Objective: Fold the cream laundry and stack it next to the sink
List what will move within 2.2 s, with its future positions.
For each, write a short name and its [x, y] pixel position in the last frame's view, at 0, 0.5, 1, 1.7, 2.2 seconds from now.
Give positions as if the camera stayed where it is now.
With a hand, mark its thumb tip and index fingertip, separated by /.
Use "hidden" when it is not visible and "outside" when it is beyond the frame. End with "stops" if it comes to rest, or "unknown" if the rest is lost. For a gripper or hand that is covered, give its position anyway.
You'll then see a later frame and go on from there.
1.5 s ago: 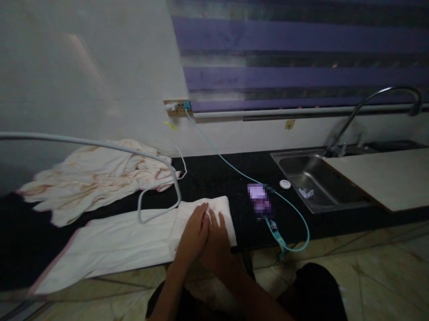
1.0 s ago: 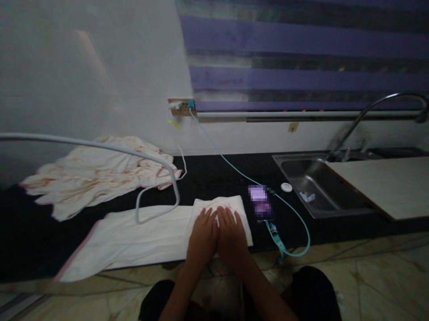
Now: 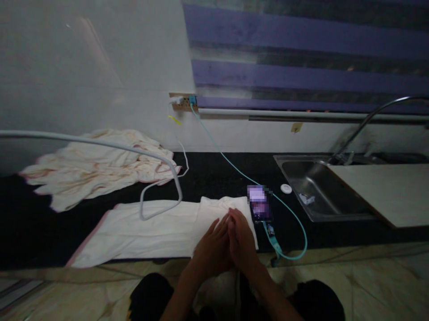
left hand: [233, 254]/[238, 223] [235, 245]/[237, 221] [234, 252]/[237, 222] [222, 255]/[238, 236] [226, 253]/[240, 238]
right hand: [232, 225]/[228, 213] [221, 229]/[219, 214] [234, 235]/[233, 218] [257, 236]/[252, 229] [258, 239]/[249, 233]

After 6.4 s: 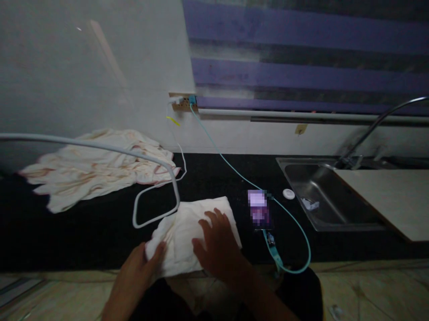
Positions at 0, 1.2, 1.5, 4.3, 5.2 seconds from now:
cream pants with pink trim: [191, 235] [208, 233] [209, 233] [261, 162] [259, 159]
left hand: [164, 243]/[155, 252] [198, 268]/[211, 246] [184, 266]/[208, 240] [267, 168]/[266, 162] [254, 176]/[255, 175]
right hand: [194, 242]/[199, 224] [228, 244]/[224, 229] [203, 285]/[203, 251] [289, 194]/[286, 183] [252, 143]/[254, 147]

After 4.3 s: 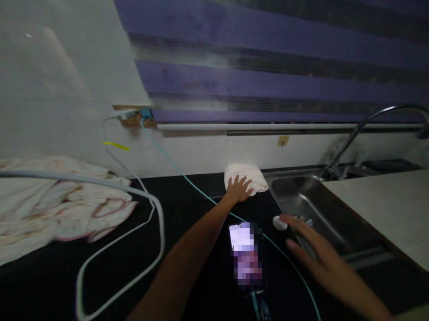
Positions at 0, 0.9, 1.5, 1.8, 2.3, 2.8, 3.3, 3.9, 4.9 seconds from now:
left hand: [253, 187]/[251, 179] [236, 209]/[237, 205] [160, 304]/outside [163, 305]/outside [168, 306]/outside [168, 304]/outside [171, 304]/outside [155, 305]/outside [64, 221]/[72, 213]
right hand: [283, 233]/[277, 214] [231, 163]/[234, 166] [190, 307]/outside [185, 300]/outside [188, 303]/outside [184, 308]/outside [181, 309]/outside [178, 319]/outside unknown

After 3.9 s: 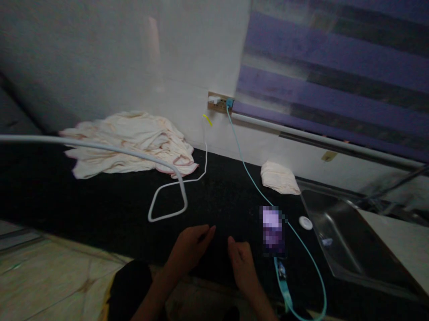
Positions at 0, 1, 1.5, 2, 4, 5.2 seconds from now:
cream pants with pink trim: hidden hidden [136, 140] [157, 183] [198, 229] [197, 227]
left hand: [214, 227]/[204, 243] [165, 159]/[168, 156] [147, 121]/[143, 128] [139, 165]/[148, 162] [163, 219]/[179, 211] [192, 317]/outside

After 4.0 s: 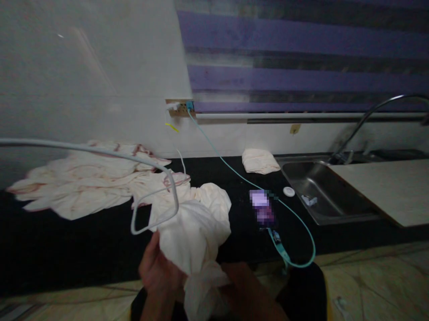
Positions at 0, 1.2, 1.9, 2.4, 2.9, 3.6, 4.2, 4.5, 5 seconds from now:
cream pants with pink trim: [193, 232] [194, 231] [201, 221] [206, 209] [210, 208] [211, 214] stops
left hand: [154, 235]/[170, 223] [213, 307]/[223, 308] [241, 199]/[236, 196] [235, 174]/[231, 175] [224, 170]/[225, 170] [235, 182]/[232, 182] [239, 183]/[233, 189] [236, 182]/[233, 180] [239, 200]/[242, 200]
right hand: [218, 289]/[210, 278] [230, 235]/[222, 233] [223, 249]/[219, 239] [232, 234]/[228, 225] [233, 231]/[242, 212] [246, 254]/[240, 243] [256, 251]/[253, 242] [258, 252]/[252, 240] [247, 251]/[236, 242]

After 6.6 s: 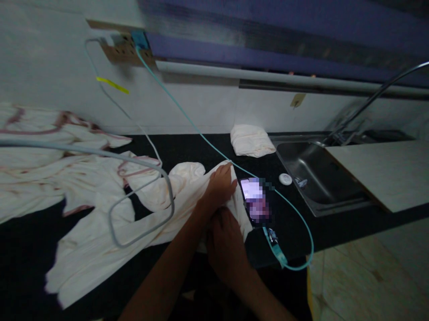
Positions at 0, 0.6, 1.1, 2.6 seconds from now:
cream pants with pink trim: [182, 212] [180, 212] [180, 215] [196, 208]
left hand: [235, 180]/[234, 166] [223, 174]/[218, 180] [227, 180]/[219, 190] [173, 194]/[171, 195]
right hand: [213, 231]/[209, 214] [215, 229]/[207, 225] [213, 236]/[221, 258] [214, 249]/[216, 225]

